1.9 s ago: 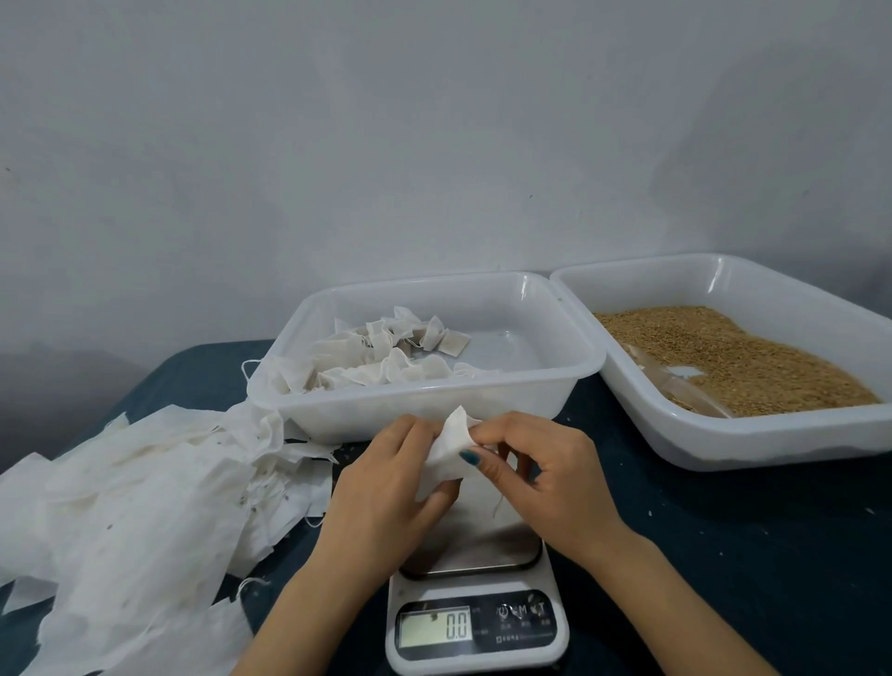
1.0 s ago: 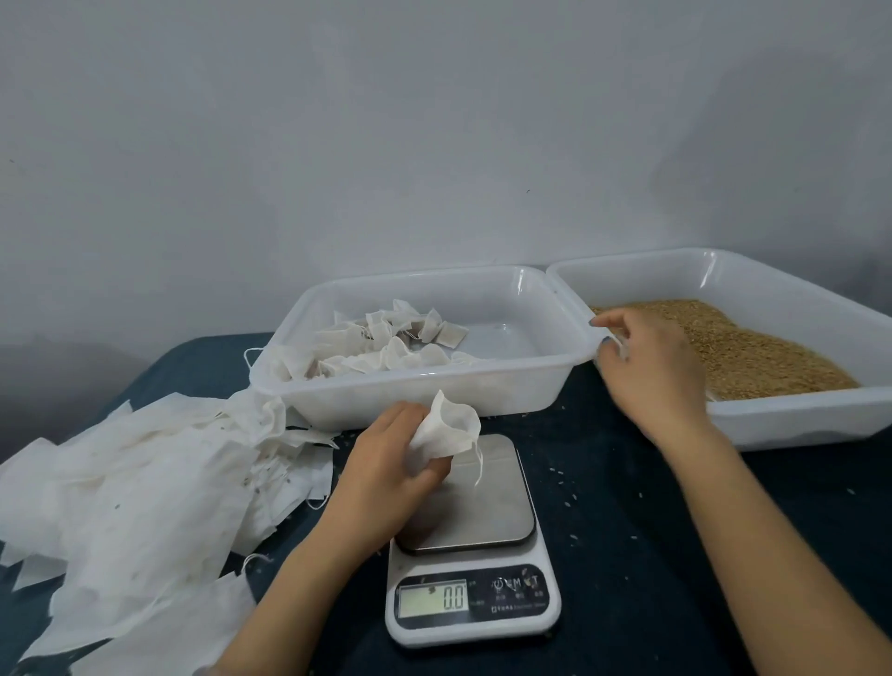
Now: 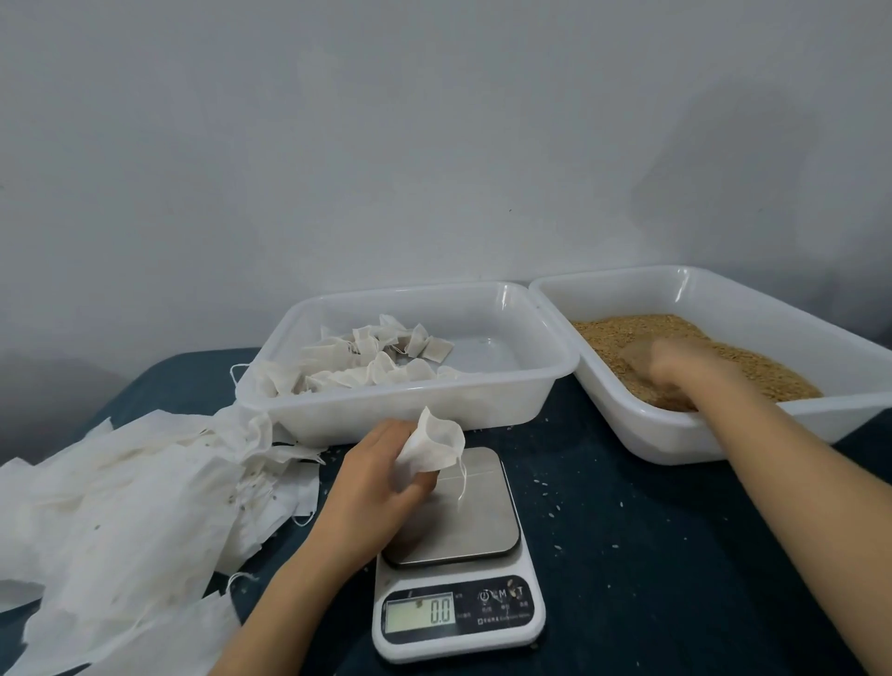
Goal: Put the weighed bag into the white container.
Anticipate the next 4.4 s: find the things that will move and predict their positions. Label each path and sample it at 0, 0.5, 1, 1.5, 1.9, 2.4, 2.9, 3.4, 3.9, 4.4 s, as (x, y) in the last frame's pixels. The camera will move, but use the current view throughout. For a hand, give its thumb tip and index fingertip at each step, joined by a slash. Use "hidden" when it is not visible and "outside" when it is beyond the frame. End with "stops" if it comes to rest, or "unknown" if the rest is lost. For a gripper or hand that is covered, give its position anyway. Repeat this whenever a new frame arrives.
small white drawstring bag: (429, 446) (430, 446) (404, 437) (394, 434) (397, 442) (406, 453) (413, 465) (414, 467) (405, 459) (381, 442)
clear plastic scoop: (640, 357) (624, 353) (602, 319) (517, 313) (488, 380) (477, 392) (474, 398) (468, 395) (469, 385) (476, 372)
left hand: (431, 466)/(434, 449) (433, 461)/(432, 449) (431, 445)/(431, 436) (417, 449)/(421, 427) (416, 460)/(420, 427) (427, 472)/(420, 440) (439, 481)/(429, 446) (439, 483)/(432, 453) (426, 469)/(427, 438) (396, 438)/(405, 430)
right hand: (656, 362)/(650, 352) (625, 358)/(643, 378) (626, 333)/(640, 355) (584, 337)/(569, 328) (562, 362)/(540, 349) (549, 363)/(524, 341) (545, 357)/(516, 334) (541, 348)/(512, 326) (550, 338)/(523, 323) (551, 377)/(540, 351)

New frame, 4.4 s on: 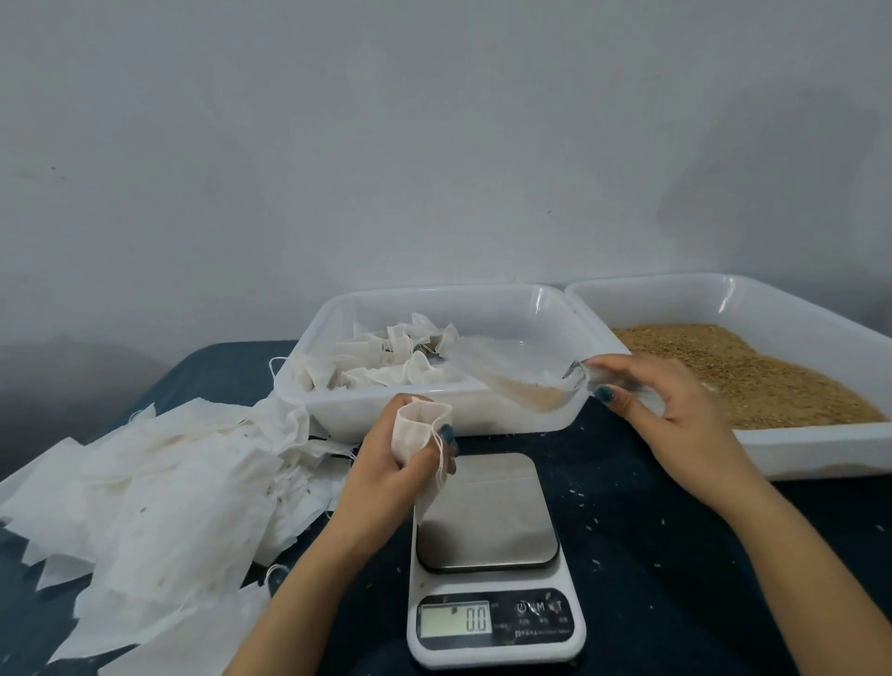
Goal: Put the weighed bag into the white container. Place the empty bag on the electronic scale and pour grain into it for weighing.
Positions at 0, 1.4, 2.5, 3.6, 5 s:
small white drawstring bag: (421, 443) (471, 476) (469, 486) (478, 486) (472, 375)
clear plastic scoop: (527, 378) (673, 385) stops
left hand: (437, 440)/(446, 432) (436, 432)/(462, 433) (396, 418)/(410, 420) (455, 446)/(456, 468) (453, 362)/(487, 373)
right hand: (603, 387)/(590, 358) (470, 443)/(462, 446) (527, 428)/(533, 457) (515, 435)/(515, 447) (520, 437)/(509, 434)

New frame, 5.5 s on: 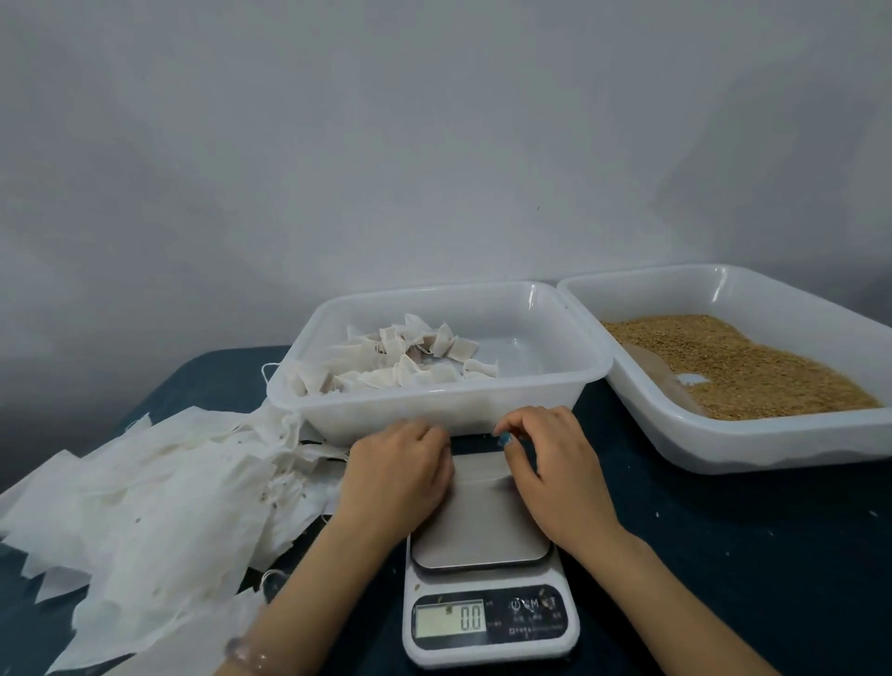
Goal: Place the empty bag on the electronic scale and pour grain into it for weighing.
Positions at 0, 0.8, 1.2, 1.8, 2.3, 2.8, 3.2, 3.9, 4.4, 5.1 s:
small white drawstring bag: hidden hidden hidden (378, 414) (433, 449) (427, 446) (425, 446) (427, 447) (433, 442) (434, 451)
left hand: (441, 456)/(430, 464) (326, 452)/(326, 459) (305, 441)/(320, 431) (348, 395)/(354, 390) (406, 414)/(413, 410) (396, 416)/(403, 406) (395, 415)/(402, 408) (395, 416)/(399, 409) (425, 419)/(406, 401) (446, 434)/(434, 425)
right hand: (507, 439)/(497, 437) (510, 438)/(499, 436) (510, 437)/(499, 435) (492, 439)/(481, 433) (484, 436)/(465, 436) (476, 455)/(464, 438) (478, 452)/(468, 436) (472, 461)/(466, 442) (478, 458)/(493, 451) (473, 459)/(475, 447)

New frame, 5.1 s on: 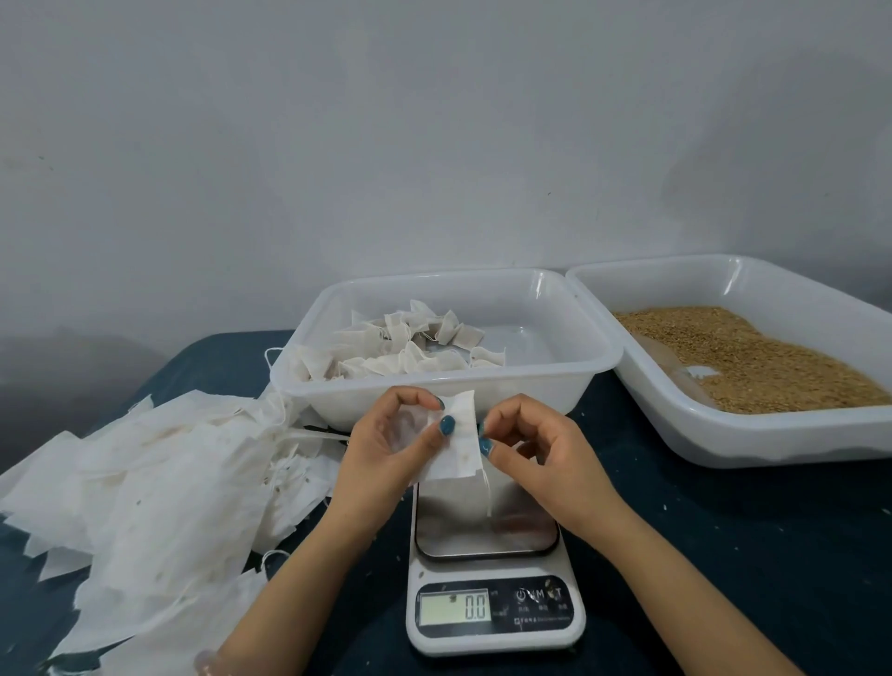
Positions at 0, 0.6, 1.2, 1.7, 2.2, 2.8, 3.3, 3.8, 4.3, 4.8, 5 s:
small white drawstring bag: (440, 439) (444, 441) (456, 439) (449, 447) (437, 445) (445, 459) (443, 454) (442, 447) stops
left hand: (453, 422)/(441, 413) (457, 429)/(442, 414) (462, 434)/(445, 390) (461, 469)/(448, 409) (456, 465)/(438, 431) (474, 488)/(463, 435) (475, 481)/(449, 443) (477, 474)/(447, 417) (475, 469)/(438, 416) (464, 468)/(433, 429) (452, 467)/(432, 429)
right hand: (480, 447)/(482, 436) (472, 452)/(482, 441) (511, 434)/(476, 433) (482, 455)/(457, 434) (455, 464)/(464, 445) (454, 464)/(468, 455) (456, 458)/(469, 459) (458, 460)/(467, 458) (460, 455)/(469, 456) (458, 470)/(489, 426) (511, 423)/(507, 416)

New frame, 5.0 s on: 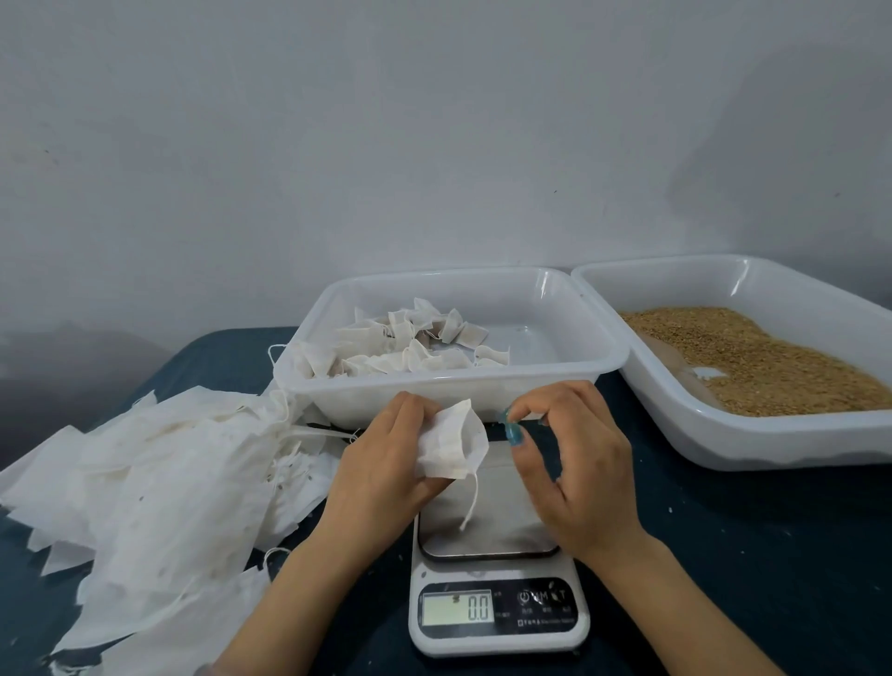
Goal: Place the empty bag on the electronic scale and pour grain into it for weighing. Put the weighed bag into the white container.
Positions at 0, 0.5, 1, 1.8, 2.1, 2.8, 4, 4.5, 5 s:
small white drawstring bag: (447, 442) (444, 442) (446, 441) (443, 445) (445, 445) (434, 437) (420, 424) (418, 427) (425, 441)
clear plastic scoop: (680, 371) (680, 371) (670, 356) (680, 349) (664, 344) (669, 346) (593, 298) (517, 386) (501, 396)
left hand: (455, 466)/(436, 428) (447, 467)/(432, 434) (453, 467)/(437, 433) (445, 476)/(435, 440) (447, 478)/(438, 442) (443, 464)/(429, 436) (436, 443)/(423, 422) (436, 443)/(421, 424) (450, 463)/(431, 424)
right hand: (516, 422)/(512, 415) (537, 407)/(530, 391) (694, 380)/(708, 390) (702, 367)/(698, 334) (672, 359)/(675, 358) (695, 345)/(713, 377) (669, 324)/(652, 302) (603, 367)/(577, 352) (576, 353)/(539, 332)

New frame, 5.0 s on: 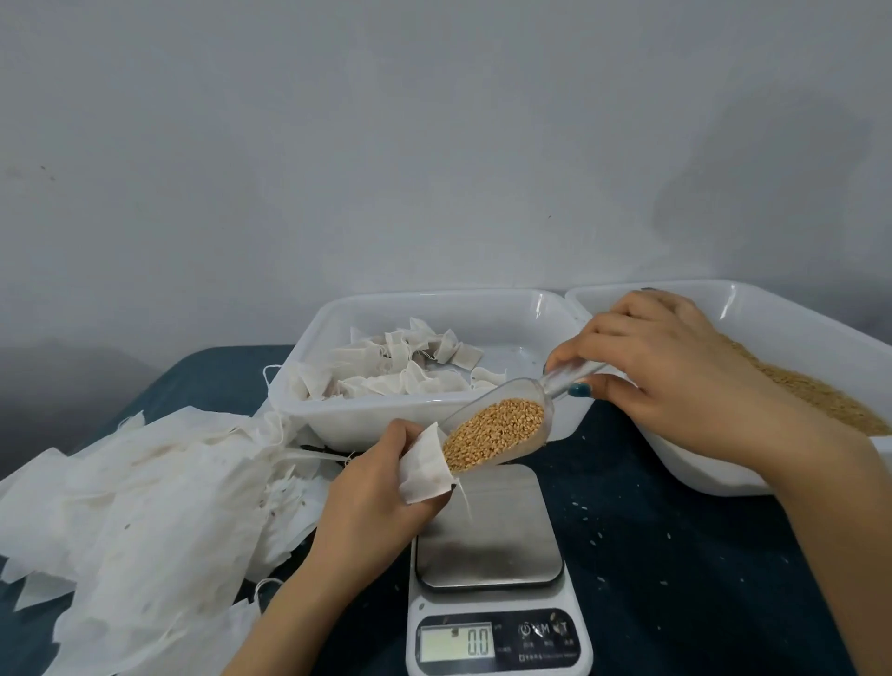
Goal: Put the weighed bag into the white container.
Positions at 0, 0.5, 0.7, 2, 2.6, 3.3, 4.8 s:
small white drawstring bag: (424, 467) (426, 478) (425, 478) (395, 472) (407, 478) (483, 503) (467, 507)
clear plastic scoop: (505, 424) (487, 424) (488, 421) (610, 334) (642, 364) (686, 406) (686, 406)
left hand: (449, 490)/(430, 449) (460, 491)/(442, 458) (460, 489)/(447, 456) (410, 425)/(415, 449) (411, 417)/(423, 425) (476, 433)/(492, 436) (429, 436)/(402, 482)
right hand: (576, 379)/(539, 358) (562, 361)/(519, 345) (569, 356)/(525, 340) (675, 353)/(673, 347) (666, 367)/(660, 342) (482, 481)/(479, 471) (531, 428)/(551, 469)

